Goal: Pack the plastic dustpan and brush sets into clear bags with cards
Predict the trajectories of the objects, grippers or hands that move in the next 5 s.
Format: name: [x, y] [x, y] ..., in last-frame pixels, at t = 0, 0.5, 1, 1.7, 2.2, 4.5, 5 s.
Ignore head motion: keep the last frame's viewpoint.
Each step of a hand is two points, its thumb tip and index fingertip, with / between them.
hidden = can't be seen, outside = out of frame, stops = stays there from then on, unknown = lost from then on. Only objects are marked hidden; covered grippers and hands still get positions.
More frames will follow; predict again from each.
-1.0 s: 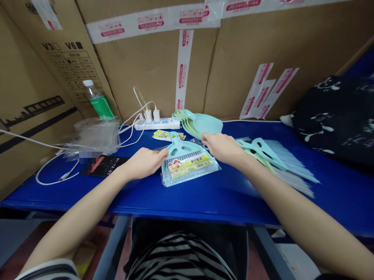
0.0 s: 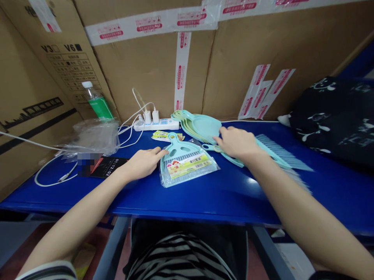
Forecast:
left hand: [155, 159]/[165, 155] [155, 161]/[166, 155] [155, 161]/[165, 155] [160, 168]/[169, 166] [166, 175]/[170, 177] [165, 161]/[171, 160] [165, 163]/[168, 163]
right hand: [214, 136]/[219, 135] [211, 139]/[226, 143] [214, 135]/[217, 136] [199, 146]/[192, 141] [199, 146]/[195, 145] unknown

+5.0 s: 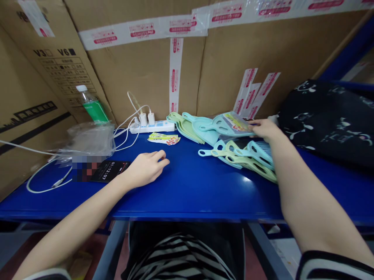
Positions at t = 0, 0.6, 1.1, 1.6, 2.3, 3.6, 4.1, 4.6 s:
light blue dustpan: [203, 130] [203, 130] [201, 127] [195, 127] [189, 127] [193, 127] [196, 128] [197, 126]
left hand: [161, 165]/[164, 165] [161, 165]/[164, 166] [162, 167]/[163, 168] [162, 167]/[164, 168] [163, 168]/[164, 169] [162, 169]/[163, 170] [165, 165]/[166, 166] [188, 139]/[193, 137]

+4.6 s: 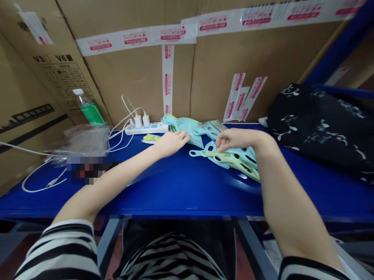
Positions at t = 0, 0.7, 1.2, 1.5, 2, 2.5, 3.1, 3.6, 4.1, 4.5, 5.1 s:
light blue dustpan: [188, 128] [170, 139] [169, 154] [173, 164] [179, 172] [180, 177] [178, 179] [176, 178] [170, 173] [173, 174] [175, 179]
light blue hand brush: [250, 154] [241, 155] [216, 160] [199, 147] [193, 153] [184, 183] [181, 185] [181, 184] [179, 183] [177, 182] [170, 181]
left hand: [179, 141]/[185, 139] [155, 149]/[160, 152] [162, 168]/[165, 172] [169, 178]/[169, 181] [171, 184]/[171, 187] [172, 194]/[170, 194] [174, 197]/[168, 196] [175, 197]/[169, 196] [175, 196]/[165, 192] [147, 150]/[140, 158] [155, 159]/[146, 165]
right hand: [215, 153]/[217, 150] [209, 151]/[208, 147] [184, 145]/[180, 141] [169, 158]/[165, 150] [169, 166]/[160, 158] [161, 168]/[156, 161] [164, 168]/[154, 163] [166, 171]/[160, 169] [168, 169]/[164, 168] [166, 167]/[165, 170] [162, 166]/[159, 163]

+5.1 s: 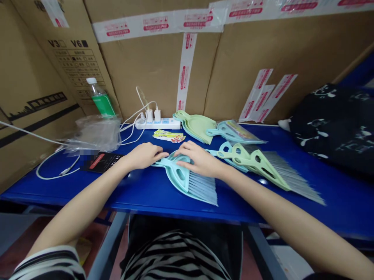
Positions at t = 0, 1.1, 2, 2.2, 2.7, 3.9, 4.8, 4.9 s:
light blue hand brush: [189, 180] [183, 176] stops
left hand: [167, 155]/[157, 161] [170, 163]/[157, 167] stops
right hand: [175, 163]/[171, 159] [181, 174]/[170, 156] stops

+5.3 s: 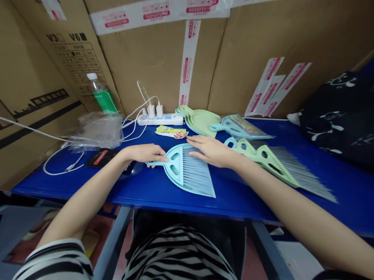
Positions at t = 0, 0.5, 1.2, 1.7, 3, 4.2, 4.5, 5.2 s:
right hand: [186, 154]/[181, 143] [187, 141]/[182, 140] [179, 137]/[178, 138] [175, 140]/[177, 138] [183, 137]/[184, 139] [187, 135]/[180, 133] [185, 137]/[177, 131] [188, 136]/[179, 133]

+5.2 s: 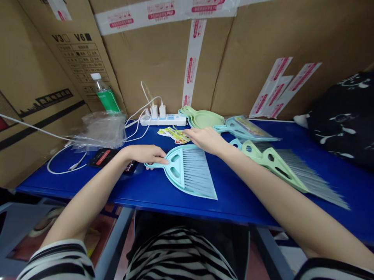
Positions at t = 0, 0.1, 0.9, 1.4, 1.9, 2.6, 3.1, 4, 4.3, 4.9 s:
yellow printed label card: [181, 135] [181, 135] [182, 135] [194, 138] [202, 156] [199, 176] [197, 176] [196, 173] stops
right hand: [192, 137]/[182, 133] [191, 136]/[181, 133] [190, 136]/[184, 134] [191, 134]/[185, 136] [190, 161]/[189, 156] [193, 180]/[206, 162] [190, 178]/[199, 163] [188, 177]/[196, 159] stops

